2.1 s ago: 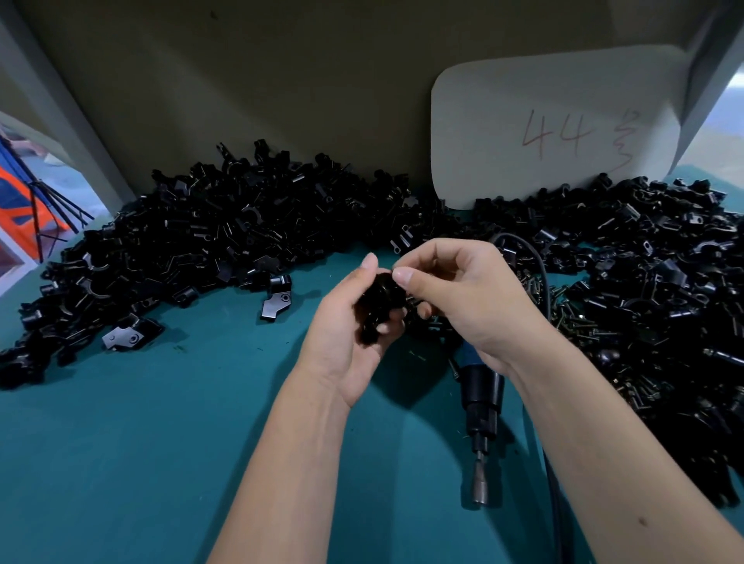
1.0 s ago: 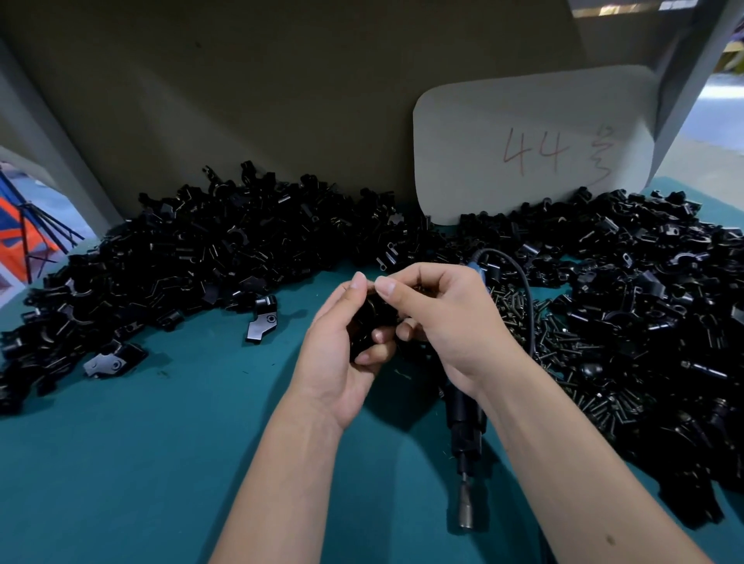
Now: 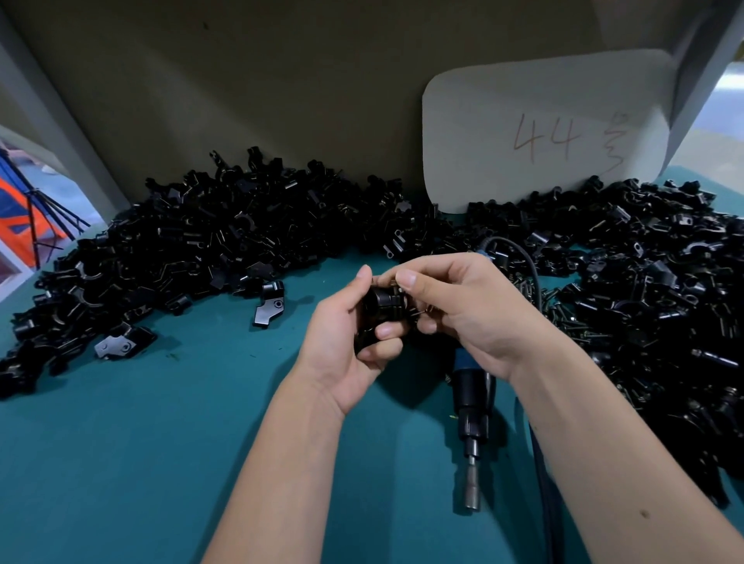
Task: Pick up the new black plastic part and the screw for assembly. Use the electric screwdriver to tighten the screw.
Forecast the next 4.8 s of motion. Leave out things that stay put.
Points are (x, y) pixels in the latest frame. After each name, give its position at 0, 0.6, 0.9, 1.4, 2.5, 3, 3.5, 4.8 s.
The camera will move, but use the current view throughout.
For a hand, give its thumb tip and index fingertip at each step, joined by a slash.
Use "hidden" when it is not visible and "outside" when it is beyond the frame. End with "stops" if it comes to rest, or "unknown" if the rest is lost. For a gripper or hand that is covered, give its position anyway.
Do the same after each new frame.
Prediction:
blue electric screwdriver: (468, 363) (468, 363) (468, 363) (468, 363) (468, 363) (468, 363) (477, 356) (559, 224)
left hand: (373, 269)/(403, 277) (374, 267)/(410, 279) (373, 265)/(398, 279) (368, 261)/(392, 272) (351, 247)/(387, 294) (363, 243)/(405, 297) (386, 292)/(380, 295) (372, 286)/(377, 294)
right hand: (398, 278)/(381, 285) (392, 280)/(387, 289) (382, 274)/(399, 288) (380, 270)/(389, 287) (374, 280)/(392, 295) (394, 248)/(418, 290) (430, 312)/(502, 277) (584, 150)/(585, 175)

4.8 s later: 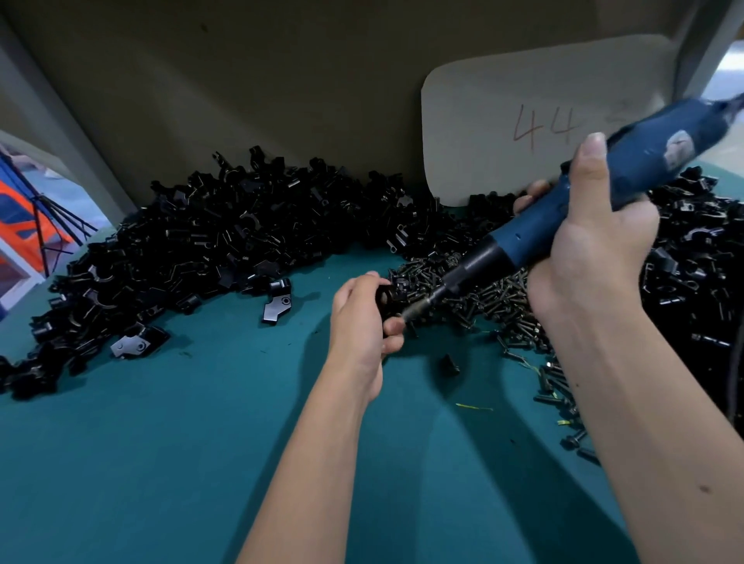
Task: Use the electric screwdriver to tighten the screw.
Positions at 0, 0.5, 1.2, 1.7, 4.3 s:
blue electric screwdriver: (558, 215) (601, 229) (596, 230) (591, 230) (609, 242)
black clamp assembly: (387, 302) (413, 326) (425, 346) (421, 347) (412, 346)
left hand: (377, 281)/(382, 288) (411, 296)/(412, 311) (429, 302)/(413, 326) (428, 303)/(412, 327) (422, 330)/(430, 322)
right hand: (581, 141)/(583, 165) (609, 150)/(645, 164) (576, 189)/(614, 184) (568, 184)/(605, 174) (629, 180)/(610, 195)

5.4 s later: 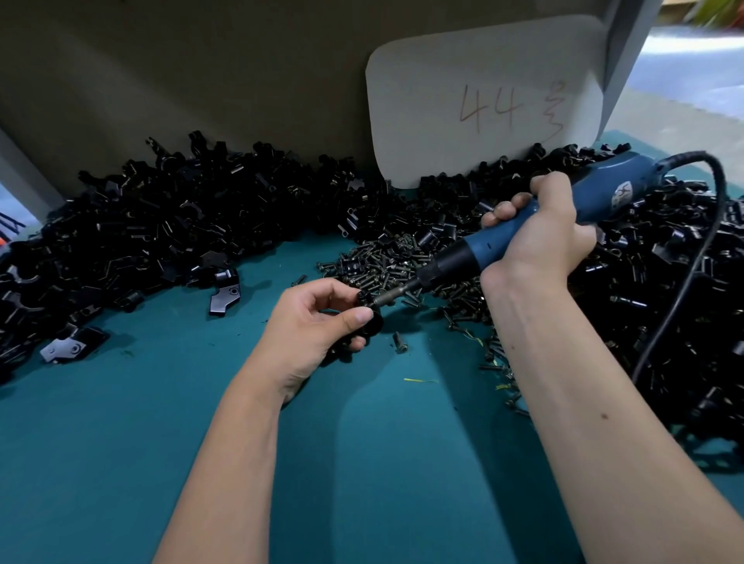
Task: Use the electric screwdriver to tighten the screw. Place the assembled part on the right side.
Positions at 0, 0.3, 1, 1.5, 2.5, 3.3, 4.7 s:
blue electric screwdriver: (525, 227) (523, 227) (513, 227) (513, 222) (524, 216) (426, 286) (434, 323)
black clamp assembly: (359, 326) (358, 327) (350, 328) (351, 329) (360, 321) (329, 294) hidden
left hand: (371, 313)/(366, 306) (370, 314)/(357, 305) (369, 314)/(356, 304) (366, 315)/(353, 306) (380, 321)/(358, 305) (346, 284)/(339, 255) (645, 237)/(644, 239)
right hand: (517, 188)/(538, 195) (514, 188)/(536, 193) (508, 187)/(529, 193) (506, 180)/(529, 189) (519, 175)/(542, 182) (393, 255)/(427, 232) (693, 172)/(700, 182)

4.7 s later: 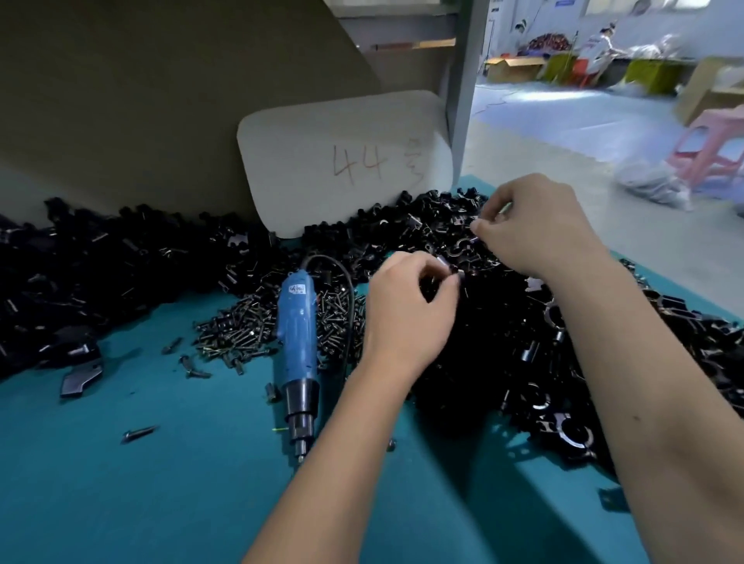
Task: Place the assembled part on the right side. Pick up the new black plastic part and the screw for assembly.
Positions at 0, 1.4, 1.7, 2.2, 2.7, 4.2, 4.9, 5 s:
black clamp body half: (81, 378) (81, 378) (97, 364) (126, 339) (165, 343) (175, 339) (171, 345) (158, 345)
curved black clamp cap: hidden hidden (223, 318) (220, 310) (209, 302) (197, 321) (192, 328) (183, 330)
left hand: (450, 276)/(450, 278) (301, 266)/(312, 266) (115, 335)/(99, 323) (122, 341)/(111, 337) (145, 341)/(174, 321) (189, 342)/(182, 317) (179, 343)/(180, 324) (168, 340)/(173, 325)
right hand: (478, 223)/(480, 231) (337, 223)/(358, 222) (176, 281)/(223, 298) (215, 286)/(211, 270) (211, 329)/(193, 274) (201, 313)/(187, 307) (190, 309)/(178, 314) (186, 317)/(168, 309)

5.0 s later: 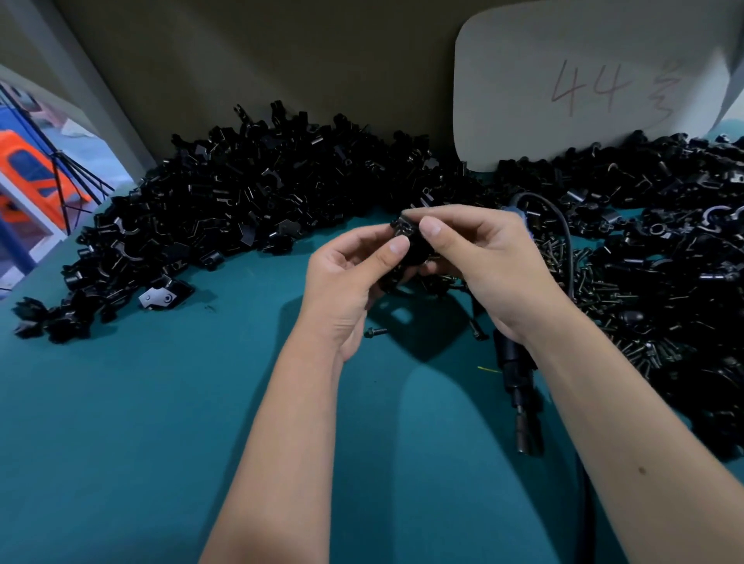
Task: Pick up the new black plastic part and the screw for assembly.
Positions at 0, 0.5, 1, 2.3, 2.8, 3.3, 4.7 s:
black clamp body half: (399, 250) (375, 240) (319, 237) (378, 242) (404, 250) (396, 253) (413, 247)
curved black clamp cap: (416, 241) (396, 228) (335, 222) (397, 231) (420, 239) (412, 238) (430, 230)
small dark screw: hidden hidden (409, 285) (430, 226) (433, 227) (439, 231) (434, 211)
left hand: (405, 248)/(404, 235) (375, 228)/(378, 223) (319, 222)/(324, 225) (375, 231)/(375, 224) (401, 241)/(403, 232) (390, 237)/(397, 234) (404, 236)/(411, 232)
right hand: (422, 229)/(408, 216) (441, 219)/(439, 218) (410, 288)/(414, 272) (435, 219)/(435, 222) (441, 225)/(441, 227) (463, 243)/(441, 229) (449, 219)/(435, 214)

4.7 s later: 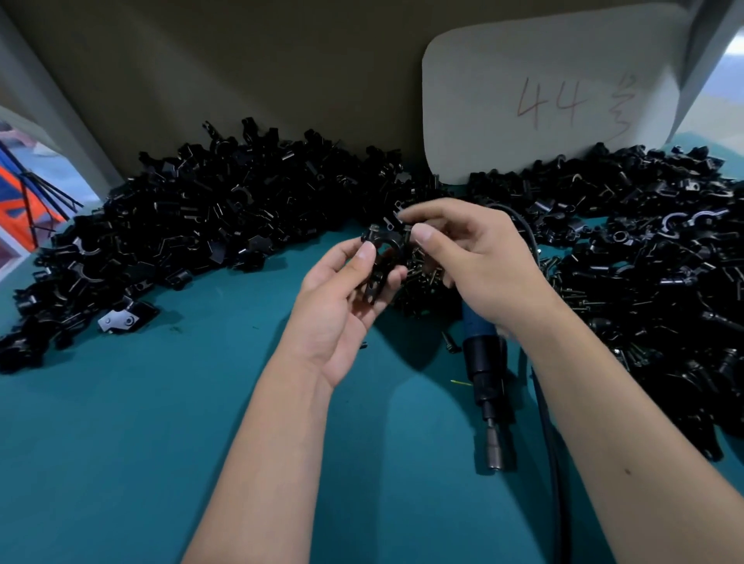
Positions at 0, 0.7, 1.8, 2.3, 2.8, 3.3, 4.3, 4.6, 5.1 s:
blue electric screwdriver: (481, 328) (481, 328) (481, 328) (481, 328) (481, 328) (481, 328) (483, 325) (488, 297) (539, 206)
black clamp body half: (378, 261) (386, 260) (375, 257) (385, 260) (401, 275) (376, 258) (355, 281) (357, 282) (380, 299)
curved black clamp cap: (398, 243) (402, 243) (392, 238) (398, 249) (410, 267) (392, 242) (352, 270) (355, 273) (392, 288)
left hand: (371, 249)/(380, 245) (383, 249)/(393, 243) (370, 244)/(389, 241) (380, 257)/(385, 243) (395, 267)/(400, 250) (366, 248)/(381, 237) (357, 247)/(359, 272) (364, 250)/(369, 271) (401, 263)/(384, 275)
right hand: (416, 232)/(402, 227) (404, 214)/(404, 220) (396, 222)/(384, 216) (396, 232)/(388, 230) (399, 242)/(412, 251) (381, 261)/(400, 264) (428, 285)/(495, 242) (439, 247)/(493, 243) (586, 117)/(544, 158)

